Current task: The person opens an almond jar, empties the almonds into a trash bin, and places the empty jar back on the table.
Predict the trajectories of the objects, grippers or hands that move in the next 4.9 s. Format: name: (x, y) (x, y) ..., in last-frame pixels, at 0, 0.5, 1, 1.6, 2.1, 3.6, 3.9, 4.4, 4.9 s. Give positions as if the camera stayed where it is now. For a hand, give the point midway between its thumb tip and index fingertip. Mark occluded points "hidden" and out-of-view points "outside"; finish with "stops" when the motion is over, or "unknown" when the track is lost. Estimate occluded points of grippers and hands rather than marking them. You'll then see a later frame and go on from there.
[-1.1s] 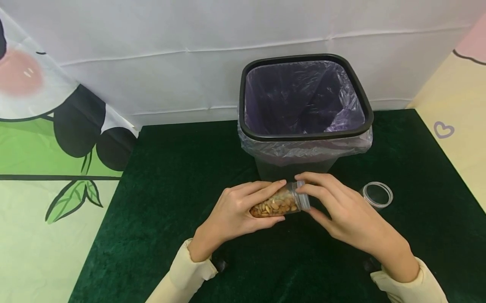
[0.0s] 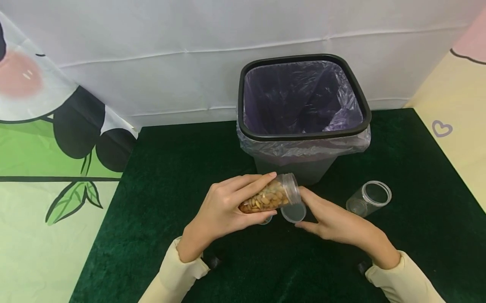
clear plastic almond jar: (268, 194) (259, 178) (248, 160) (242, 140) (242, 121) (246, 100) (248, 99) (251, 99) (252, 97)
round translucent jar lid: (293, 210) (297, 225) stops
bunch of almonds: (264, 198) (254, 181) (243, 164) (236, 145) (239, 125) (250, 106) (253, 106) (257, 105) (257, 102)
left hand: (268, 195) (257, 179) (247, 162) (240, 141) (242, 122) (248, 100) (248, 98) (249, 97) (251, 95)
right hand: (283, 207) (285, 225) (285, 221) (318, 194) (358, 144) (356, 104) stops

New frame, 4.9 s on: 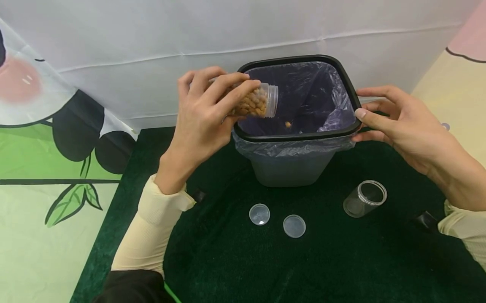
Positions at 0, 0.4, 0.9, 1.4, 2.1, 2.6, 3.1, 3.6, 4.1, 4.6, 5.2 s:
clear plastic almond jar: (245, 98) (247, 99) (248, 99) (248, 99) (247, 99) (247, 100) (248, 100) (247, 100) (247, 100) (249, 102) (252, 108)
bunch of almonds: (250, 104) (251, 104) (255, 106) (255, 105) (251, 105) (251, 107) (253, 110) (257, 113) (252, 112) (256, 118) hidden

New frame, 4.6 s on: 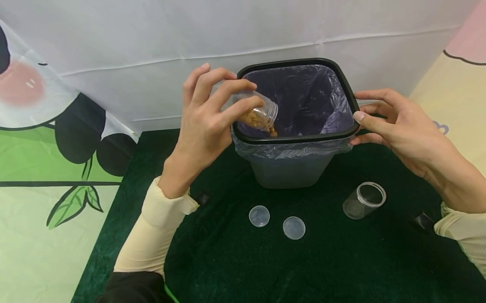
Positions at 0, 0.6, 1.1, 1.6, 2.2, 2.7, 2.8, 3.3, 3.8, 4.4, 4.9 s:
clear plastic almond jar: (248, 105) (251, 111) (251, 111) (253, 105) (252, 113) (255, 118) (255, 117) (258, 112) (260, 106) (257, 108) (256, 113)
left hand: (239, 99) (249, 106) (247, 107) (246, 103) (247, 110) (245, 115) (245, 116) (244, 115) (252, 117) (250, 112) (250, 114)

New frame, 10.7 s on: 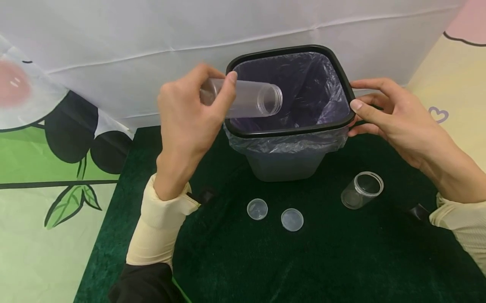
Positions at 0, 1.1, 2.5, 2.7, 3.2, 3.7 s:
clear plastic almond jar: (242, 98) (241, 93) (219, 85) (207, 94) (191, 121) (193, 149)
left hand: (222, 80) (217, 76) (183, 85) (175, 98) (172, 123) (181, 148)
right hand: (345, 98) (346, 99) (349, 108) (351, 115) (356, 144) (362, 171)

